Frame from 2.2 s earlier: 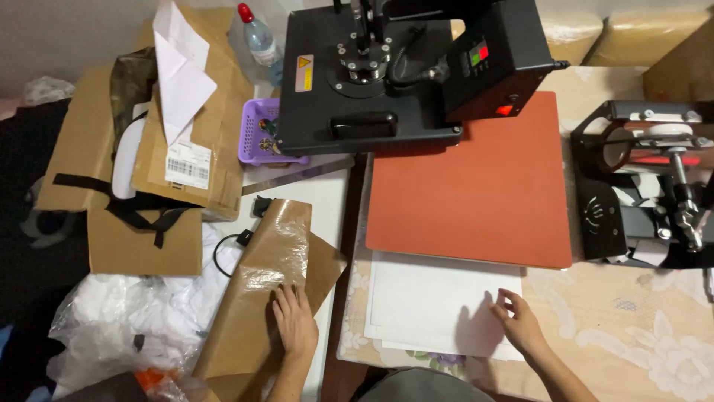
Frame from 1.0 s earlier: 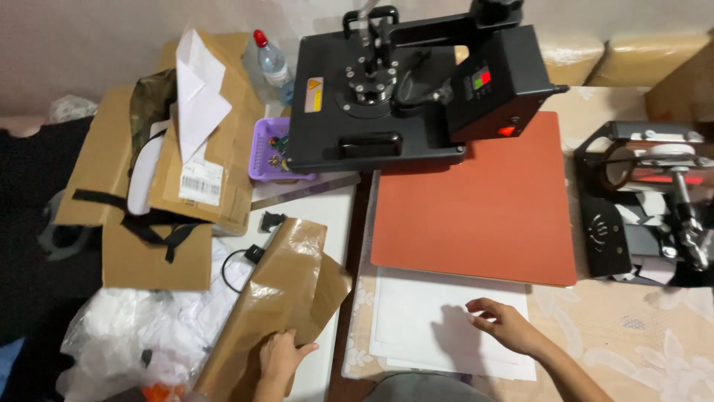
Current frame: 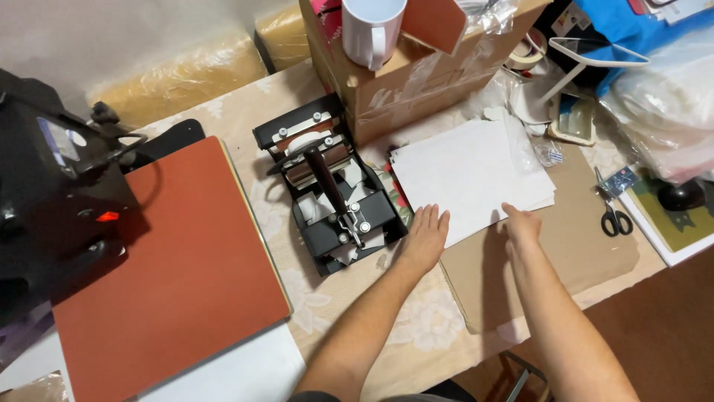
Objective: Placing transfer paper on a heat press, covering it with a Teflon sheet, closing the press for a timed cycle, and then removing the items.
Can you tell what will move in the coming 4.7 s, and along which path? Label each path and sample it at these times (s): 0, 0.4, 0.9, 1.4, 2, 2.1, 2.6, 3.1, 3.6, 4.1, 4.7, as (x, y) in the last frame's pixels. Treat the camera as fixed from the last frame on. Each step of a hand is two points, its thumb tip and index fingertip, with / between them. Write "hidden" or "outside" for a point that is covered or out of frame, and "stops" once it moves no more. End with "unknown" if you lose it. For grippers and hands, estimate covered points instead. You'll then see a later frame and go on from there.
white sheet of transfer paper: (471, 179) (470, 166) (469, 160) (479, 160) (491, 170) (498, 180) (428, 238) (221, 300) (176, 252) (158, 266) (158, 266)
left hand: (441, 248)/(446, 213) (450, 235)/(452, 230) (450, 173)/(436, 149) (454, 163)/(421, 141) (465, 176)/(431, 154) (471, 174)/(436, 152) (342, 284)/(331, 245) (181, 339)/(169, 314) (141, 329)/(137, 311) (87, 372)/(87, 362) outside
right hand: (503, 203)/(521, 212) (488, 211)/(488, 216) (473, 211)/(469, 215) (474, 213)/(471, 219) (498, 201)/(497, 207) (511, 213)/(507, 218) (487, 282)/(487, 275) (271, 284)/(277, 265) (229, 237)/(244, 223) (193, 258)/(207, 233) (139, 346)/(145, 332)

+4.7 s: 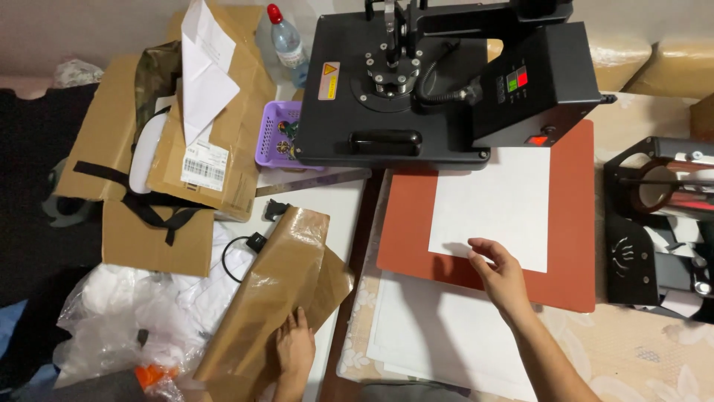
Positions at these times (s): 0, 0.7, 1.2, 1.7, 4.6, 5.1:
brown Teflon sheet: (277, 301) (277, 301) (278, 299) (263, 313) (656, 263) (601, 273)
left hand: (310, 329)/(299, 306) (297, 324)/(296, 304) (302, 323)/(292, 308) (231, 316)/(230, 300) (327, 173)/(325, 181) (300, 241)/(300, 248)
right hand: (472, 254)/(470, 244) (457, 277)/(453, 273) (443, 282)/(438, 280) (428, 256)/(427, 239) unknown

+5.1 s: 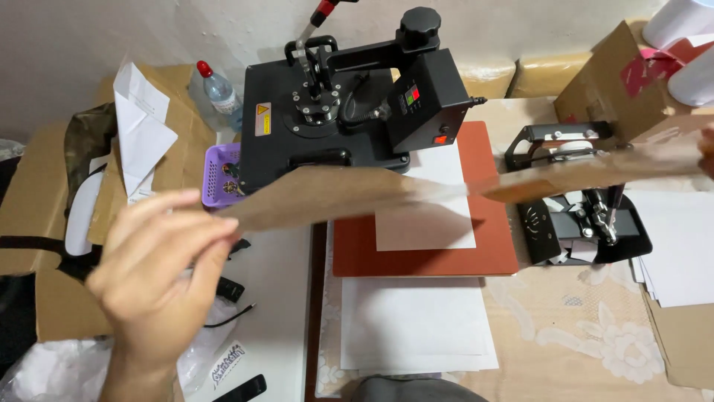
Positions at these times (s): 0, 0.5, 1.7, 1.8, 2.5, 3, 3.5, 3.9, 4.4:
brown Teflon sheet: (435, 190) (453, 302) (444, 293) (439, 289) (425, 279) (420, 269) (424, 219) (422, 211) (425, 204)

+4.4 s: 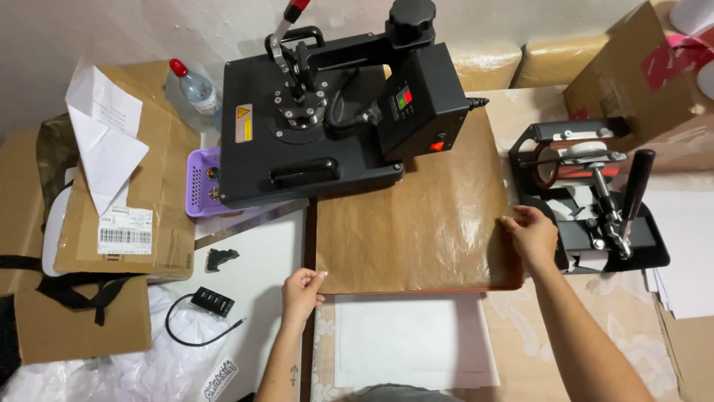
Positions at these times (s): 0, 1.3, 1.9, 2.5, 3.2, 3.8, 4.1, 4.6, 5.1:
brown Teflon sheet: (418, 212) (434, 225) (434, 225) hidden hidden hidden hidden hidden hidden
black heat press head with lever: (303, 121) (304, 135) (362, 195) (414, 202) (419, 198) (420, 202) (417, 205) (406, 212) (413, 209)
left hand: (321, 277)/(319, 281) (315, 195)/(311, 174) (449, 223)/(456, 204) (324, 174)/(318, 163) (333, 172)/(310, 157) (330, 178)/(310, 152) (330, 176)/(310, 154) (327, 183)/(311, 158) (330, 187)/(313, 164)
right hand: (505, 221)/(516, 211) (384, 226)/(405, 196) (442, 230)/(463, 197) (493, 201)/(509, 168) (501, 195)/(515, 161) (393, 59)/outside (398, 51)/outside (403, 194)/(454, 186) (418, 288)/(432, 286)

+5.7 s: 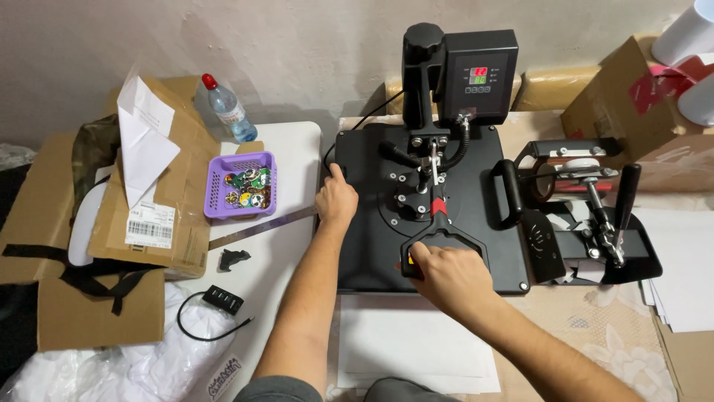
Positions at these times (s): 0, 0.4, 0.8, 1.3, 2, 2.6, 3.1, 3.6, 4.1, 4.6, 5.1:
right hand: (418, 280)/(424, 263) (421, 275)/(424, 250) (421, 266)/(418, 239) (404, 257)/(416, 217) (421, 254)/(431, 211) (420, 258)/(426, 214) (418, 265)/(425, 215) (422, 256)/(426, 223) (413, 250)/(426, 225) (391, 285)/(412, 233) (388, 279)/(411, 231)

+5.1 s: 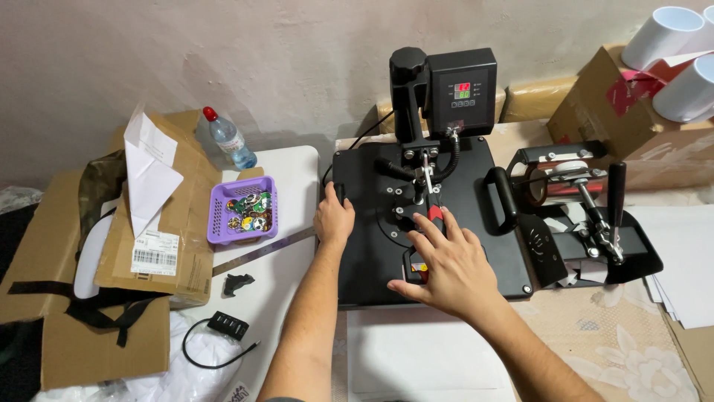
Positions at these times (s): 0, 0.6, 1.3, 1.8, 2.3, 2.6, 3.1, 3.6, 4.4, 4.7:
right hand: (393, 286)/(411, 238) (395, 285)/(411, 237) (395, 285)/(411, 237) (395, 285)/(411, 238) (394, 284)/(412, 234) (396, 285)/(412, 233) (396, 284)/(412, 233) (392, 281)/(417, 223) (395, 283)/(412, 235) (395, 282)/(414, 237)

